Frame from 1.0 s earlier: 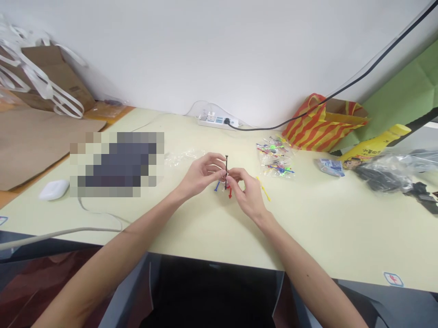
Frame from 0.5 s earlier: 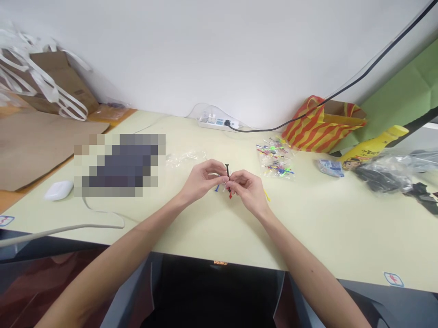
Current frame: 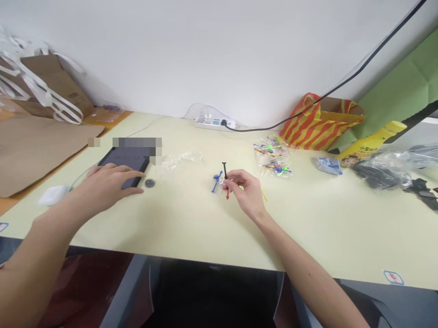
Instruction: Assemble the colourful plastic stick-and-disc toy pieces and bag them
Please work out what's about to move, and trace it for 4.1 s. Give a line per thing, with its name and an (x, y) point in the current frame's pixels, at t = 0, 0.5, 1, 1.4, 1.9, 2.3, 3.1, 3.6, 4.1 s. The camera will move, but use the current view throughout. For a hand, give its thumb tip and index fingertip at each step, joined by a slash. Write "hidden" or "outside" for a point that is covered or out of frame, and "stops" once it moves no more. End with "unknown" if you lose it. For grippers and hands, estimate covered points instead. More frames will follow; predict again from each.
black plastic stick: (226, 176) (228, 175) (232, 174) (231, 174) (232, 172) (244, 167) (234, 175) (232, 177) (231, 179)
small black plastic disc: (150, 183) (157, 179) (164, 183) (164, 181) (175, 171) (229, 162) (229, 178) stops
left hand: (145, 186)/(145, 178) (160, 183)/(159, 174) (164, 183)/(168, 178) (172, 184)/(173, 166) (178, 175)/(179, 168) (230, 169)/(228, 160) (230, 185)/(231, 176) stops
right hand: (225, 181)/(227, 179) (226, 180)/(228, 178) (228, 178)/(232, 177) (228, 179)/(232, 178) (227, 179)/(232, 176) (239, 171)/(242, 170) (233, 178)/(235, 177) (231, 181)/(233, 181) (230, 184)/(235, 183)

